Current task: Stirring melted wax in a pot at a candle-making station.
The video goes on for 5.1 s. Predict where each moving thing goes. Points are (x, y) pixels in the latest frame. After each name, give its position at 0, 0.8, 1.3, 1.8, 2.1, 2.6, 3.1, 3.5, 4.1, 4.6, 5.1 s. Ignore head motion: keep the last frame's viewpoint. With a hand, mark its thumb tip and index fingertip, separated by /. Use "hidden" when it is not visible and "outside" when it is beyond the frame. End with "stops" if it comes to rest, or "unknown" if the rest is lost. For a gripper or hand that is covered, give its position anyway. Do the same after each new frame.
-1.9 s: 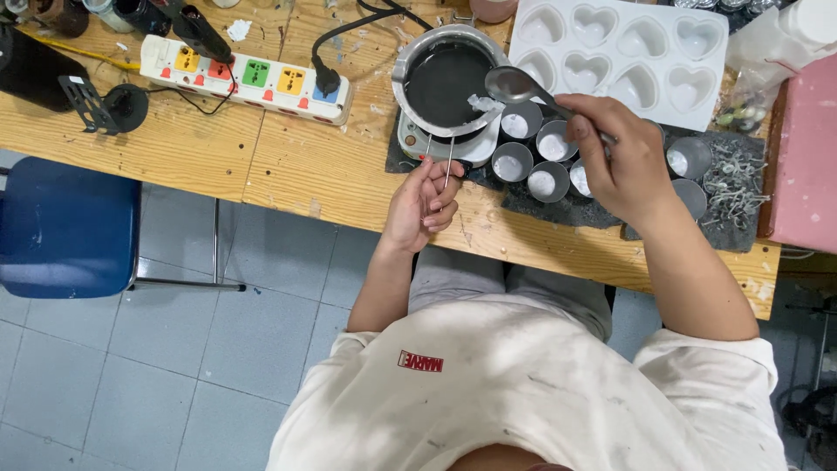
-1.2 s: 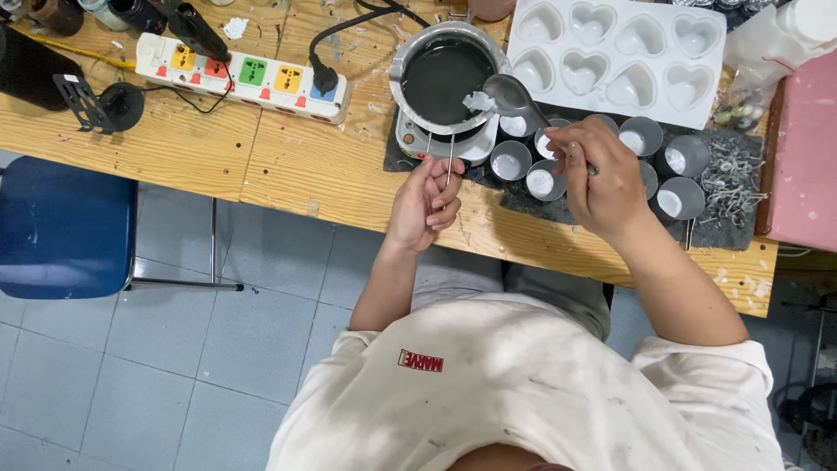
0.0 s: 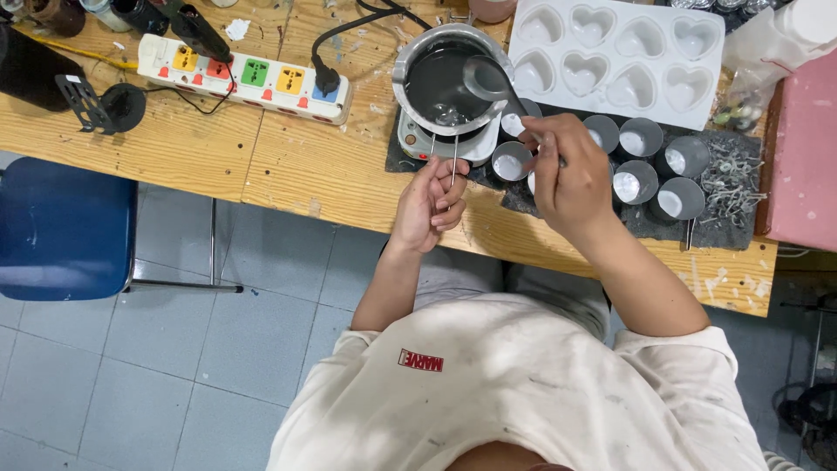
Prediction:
metal spoon: (507, 94) (502, 90) (481, 88) (502, 79) (500, 101) (499, 76) (528, 63) (542, 40) (559, 64) (555, 39) (559, 42)
right hand: (543, 135)/(525, 123) (530, 133)/(526, 118) (503, 126)/(491, 110) (523, 111)/(523, 105) (517, 98)/(511, 98) (544, 70)/(533, 70) (568, 88)/(560, 92) (613, 48)/(593, 58) (604, 96)/(592, 94) (623, 59)/(602, 56) (651, 48)/(622, 56)

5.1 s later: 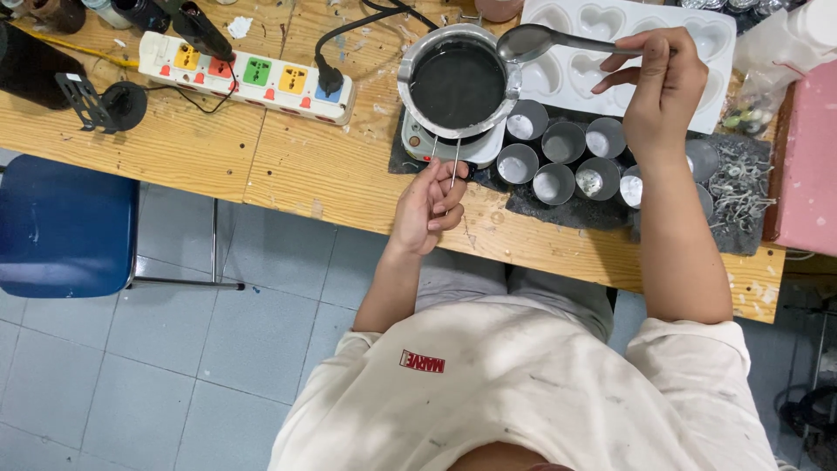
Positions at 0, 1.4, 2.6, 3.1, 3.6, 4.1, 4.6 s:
metal spoon: (562, 39) (572, 80) (537, 93) (577, 97) (573, 100) (566, 110) (552, 104)
steel melting pot with wire handle: (458, 82) (454, 82) (476, 88) (470, 86) (467, 86) (463, 84) (455, 82)
left hand: (431, 158)/(463, 176) (434, 160)/(467, 178) (448, 164)/(482, 185) (446, 164)/(478, 183) stops
right hand: (656, 45)/(627, 53) (627, 47)/(615, 72) (591, 67)/(585, 79) (649, 55)/(638, 73) (625, 69)/(621, 90) (620, 99)/(614, 115) (629, 98)/(618, 100)

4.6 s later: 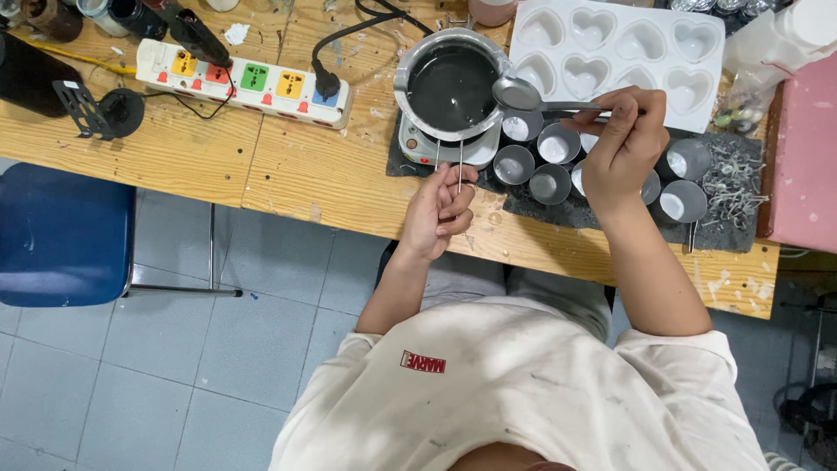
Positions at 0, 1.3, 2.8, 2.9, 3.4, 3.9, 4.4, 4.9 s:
metal spoon: (549, 106) (556, 91) (562, 60) (559, 60) (567, 53) (538, 58) (554, 50) (551, 51)
right hand: (624, 100)/(613, 102) (608, 82)/(599, 88) (606, 38)/(599, 54) (602, 45)/(597, 60) (614, 56)/(601, 59) (571, 81)/(567, 84) (610, 71)/(593, 66) (609, 70)/(592, 66)

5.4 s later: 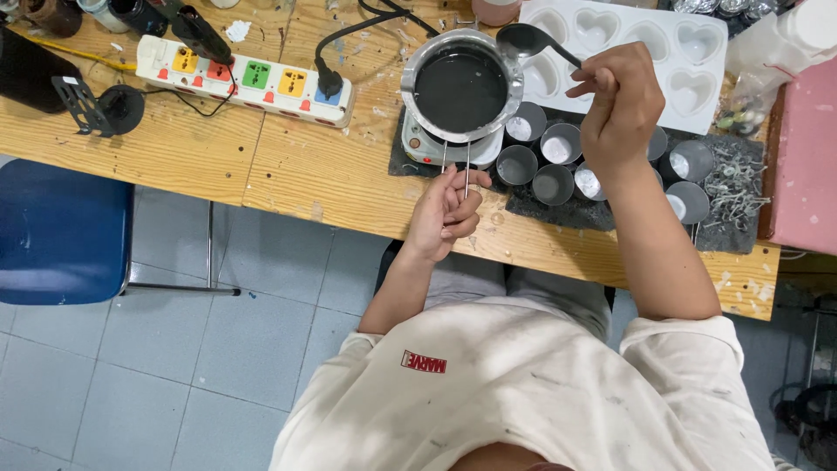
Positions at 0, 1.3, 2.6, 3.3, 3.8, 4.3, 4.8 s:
metal spoon: (553, 44) (547, 79) (560, 101) (522, 117) (498, 84) (501, 97) (465, 97)
right hand: (608, 65)/(594, 61) (632, 93)/(611, 86) (640, 125)/(624, 122) (597, 138)/(584, 138) (518, 85)/(527, 85) (521, 89)/(529, 96) (490, 105)/(488, 96)

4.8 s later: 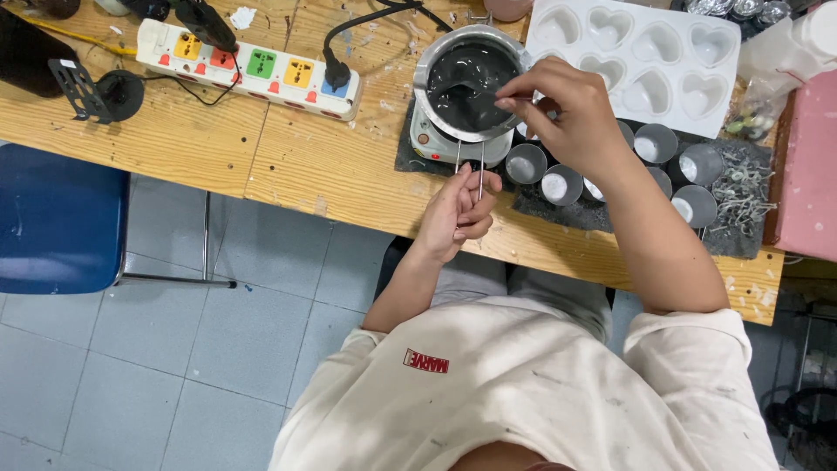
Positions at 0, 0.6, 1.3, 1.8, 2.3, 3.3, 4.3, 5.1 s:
metal spoon: (481, 92) hidden hidden (456, 73) (512, 34) (521, 73) (494, 53) (493, 70)
steel melting pot with wire handle: (473, 84) (469, 84) (476, 84) (480, 83) (485, 79) (482, 77) (469, 69) (472, 60)
left hand: (462, 164)/(496, 190) (477, 165)/(502, 186) (470, 164)/(484, 189) (468, 168)/(474, 188) (459, 164)/(467, 183) (440, 159)/(474, 165) (376, 86)/(375, 89) (387, 103)/(384, 117)
right hand: (506, 101)/(505, 92) (513, 21)/(508, 12) unknown

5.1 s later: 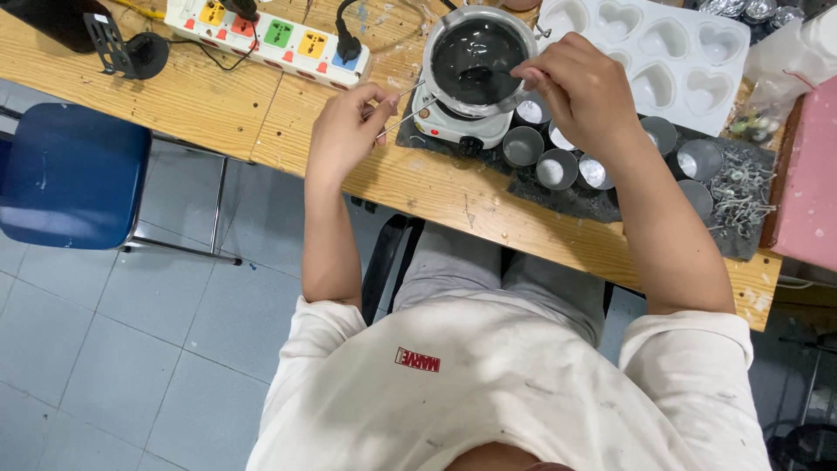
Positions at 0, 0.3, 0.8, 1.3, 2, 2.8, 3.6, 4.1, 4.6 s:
metal spoon: (498, 72) (508, 51) (516, 65) (524, 71) (534, 60) (536, 55) (538, 69) (512, 84) (530, 67)
steel melting pot with wire handle: (480, 62) (479, 64) (485, 70) (484, 77) (492, 82) stops
left hand: (396, 98)/(392, 112) (407, 124)/(409, 137) (432, 151)/(456, 159) (452, 155)/(477, 185) (460, 162)/(490, 192) (466, 169)/(492, 193) (470, 173)/(493, 195) (444, 157)/(495, 187) (452, 164)/(493, 194)
right hand: (530, 73)/(528, 77) (533, 70)/(532, 72) (539, 78)/(537, 82) (544, 87)/(544, 86) (601, 55)/(582, 63) (588, 70)/(572, 77) (605, 74)/(585, 80) (557, 80)/(542, 83) (562, 85)/(555, 86)

